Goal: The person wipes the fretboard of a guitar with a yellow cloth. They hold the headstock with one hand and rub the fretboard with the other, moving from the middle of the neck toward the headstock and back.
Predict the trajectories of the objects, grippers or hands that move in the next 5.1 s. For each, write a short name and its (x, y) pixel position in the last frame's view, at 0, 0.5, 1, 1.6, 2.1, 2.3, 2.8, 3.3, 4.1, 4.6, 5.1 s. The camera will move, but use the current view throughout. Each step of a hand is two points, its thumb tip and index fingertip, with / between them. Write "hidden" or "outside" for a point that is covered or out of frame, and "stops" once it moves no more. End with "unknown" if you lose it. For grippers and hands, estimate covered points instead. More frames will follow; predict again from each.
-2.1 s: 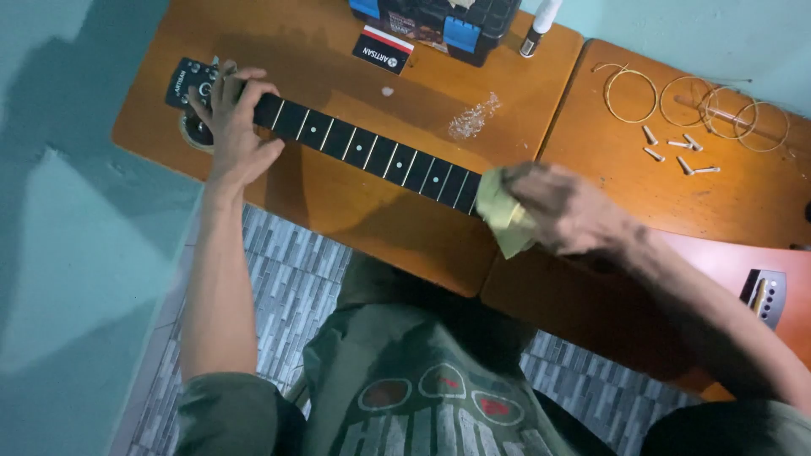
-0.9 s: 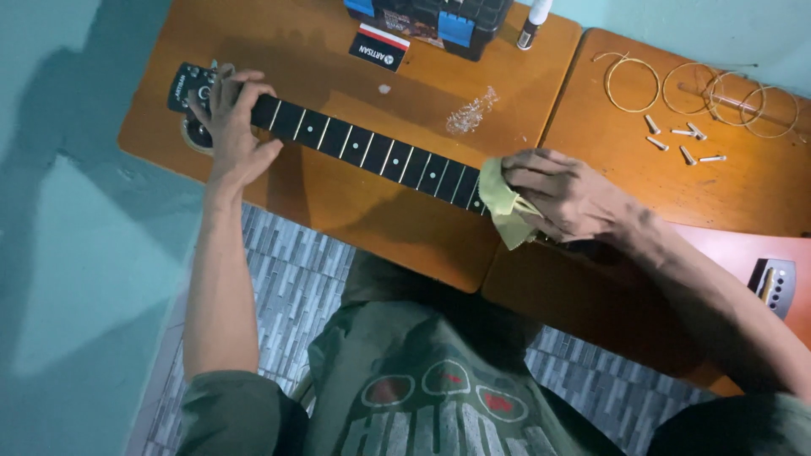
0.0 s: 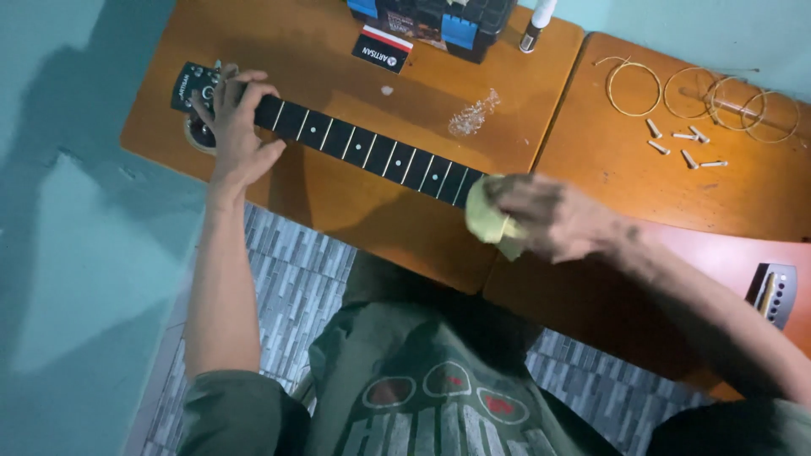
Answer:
yellow cloth: (492, 215) (486, 213) (483, 211) (497, 204) (501, 210) (507, 212) (524, 222) (536, 218) stops
right hand: (510, 237)/(502, 232) (510, 232)/(504, 230) (501, 232)/(500, 227) (509, 215)/(515, 204) (525, 219)/(522, 224) (529, 225)/(514, 215) (539, 234)/(538, 219) (551, 227)/(552, 208) (544, 231)/(556, 231) (551, 228)/(545, 215) (547, 229)/(539, 213)

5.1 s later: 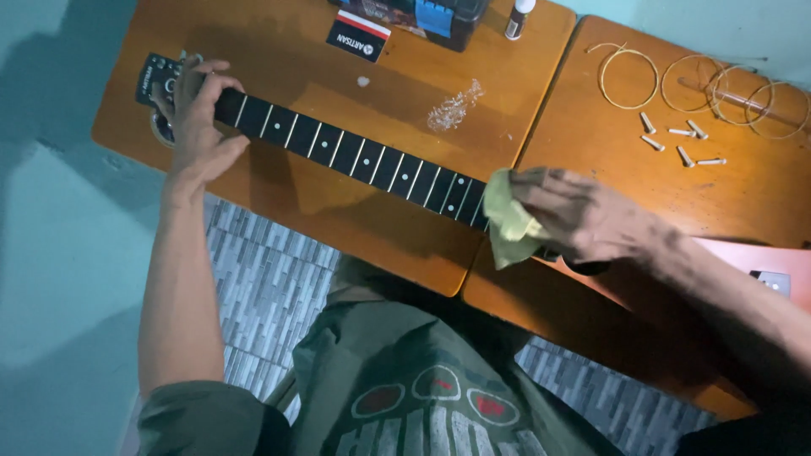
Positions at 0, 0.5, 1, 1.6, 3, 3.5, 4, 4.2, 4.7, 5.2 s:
yellow cloth: (509, 219) (509, 223) (508, 221) (494, 233) (497, 214) (493, 218) (492, 212) (476, 228) stops
right hand: (526, 230)/(518, 214) (529, 229)/(524, 217) (529, 225)/(517, 215) (512, 258)/(493, 235) (501, 223)/(503, 208) (500, 225)/(500, 199) (494, 206)/(506, 192) (496, 234)/(467, 226) (489, 253)/(482, 236) (489, 257)/(481, 241)

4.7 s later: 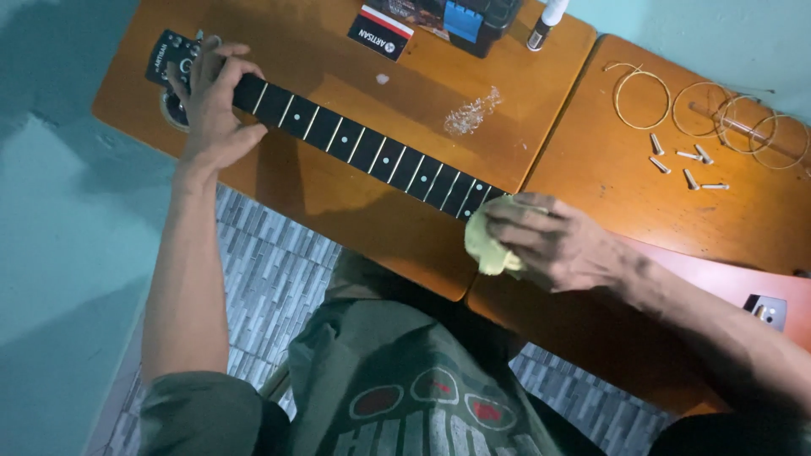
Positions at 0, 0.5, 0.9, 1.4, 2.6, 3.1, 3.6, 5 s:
yellow cloth: (490, 237) (493, 232) (511, 220) (501, 219) (494, 225) (488, 234) (486, 242) (491, 227)
right hand: (503, 260)/(496, 243) (503, 264)/(496, 248) (510, 233)/(533, 210) (508, 228)/(510, 210) (515, 241)/(493, 227) (525, 262)/(492, 242) (508, 270)/(497, 255) (513, 260)/(486, 246)

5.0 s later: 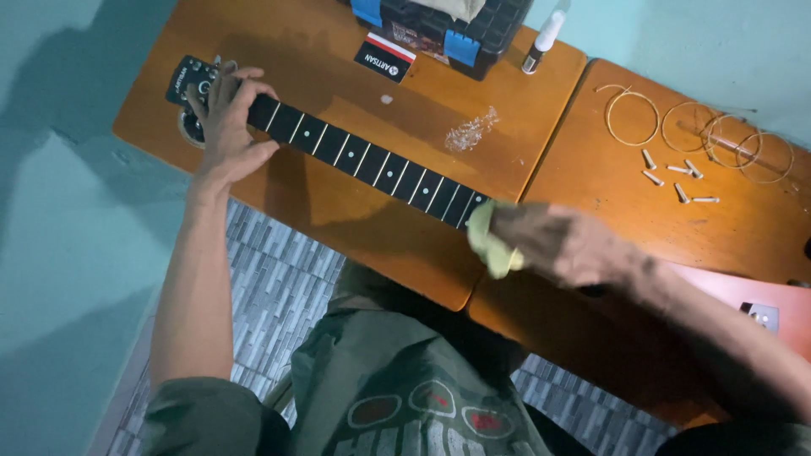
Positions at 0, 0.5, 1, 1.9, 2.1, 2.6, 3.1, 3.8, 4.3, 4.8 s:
yellow cloth: (492, 237) (481, 262) (492, 243) (487, 250) (483, 257) (492, 243) (493, 238) (490, 252) (484, 134) (512, 276)
left hand: (278, 143)/(276, 100) (281, 139)/(275, 98) (282, 141)/(275, 99) (277, 146)/(276, 100) (281, 139)/(275, 102) (281, 144)/(278, 101) (283, 142)/(278, 103) (283, 141)/(279, 97) (223, 190)/(201, 137) (276, 148)/(275, 103)
right hand: (514, 269)/(487, 255) (501, 284)/(474, 266) (520, 244)/(496, 232) (516, 261)/(496, 247) (506, 275)/(485, 255) (514, 256)/(501, 233) (536, 231)/(512, 229) (516, 268)/(500, 254) (509, 148)/(514, 164) (517, 283)/(513, 267)

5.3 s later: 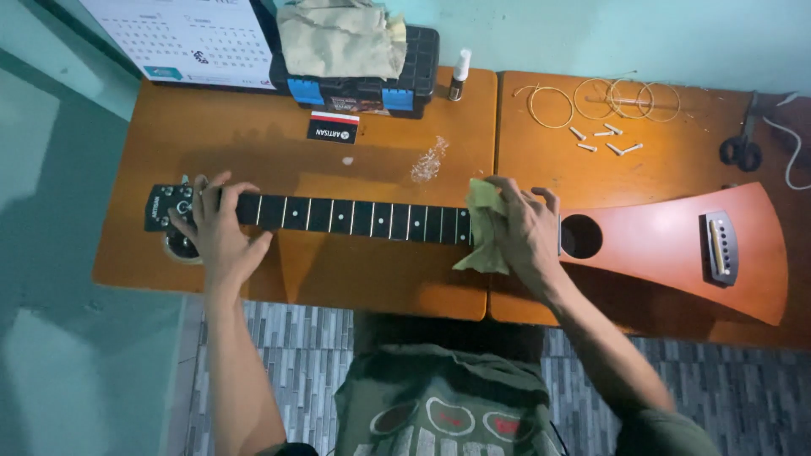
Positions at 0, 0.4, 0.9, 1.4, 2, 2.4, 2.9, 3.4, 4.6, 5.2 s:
yellow cloth: (485, 228) (485, 232) (482, 228) (473, 231) (473, 245) (481, 224) (469, 243) (464, 231) (470, 229) (457, 232)
right hand: (487, 215)/(487, 183) (498, 218)/(493, 202) (488, 211)/(488, 193) (492, 230)/(500, 225) (483, 249)/(495, 228) (492, 225)/(497, 221) (455, 295)/(472, 240) (435, 288)/(459, 231) (474, 274)/(490, 233) (419, 286)/(451, 211)

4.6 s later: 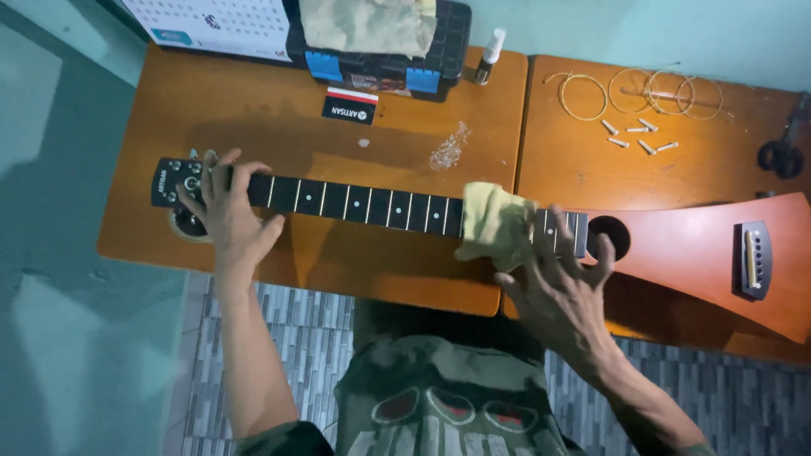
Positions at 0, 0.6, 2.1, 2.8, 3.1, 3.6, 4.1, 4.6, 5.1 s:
yellow cloth: (494, 225) (481, 229) (484, 244) (467, 195) (467, 212) (494, 213) (385, 203) (416, 209) (460, 222)
right hand: (496, 274)/(515, 231) (437, 282)/(476, 205) (449, 314)/(486, 241) (430, 235)/(469, 171) (419, 282)/(457, 210) (483, 269)/(492, 211) (388, 232)/(393, 199) (428, 232)/(432, 194) (447, 238)/(479, 179)

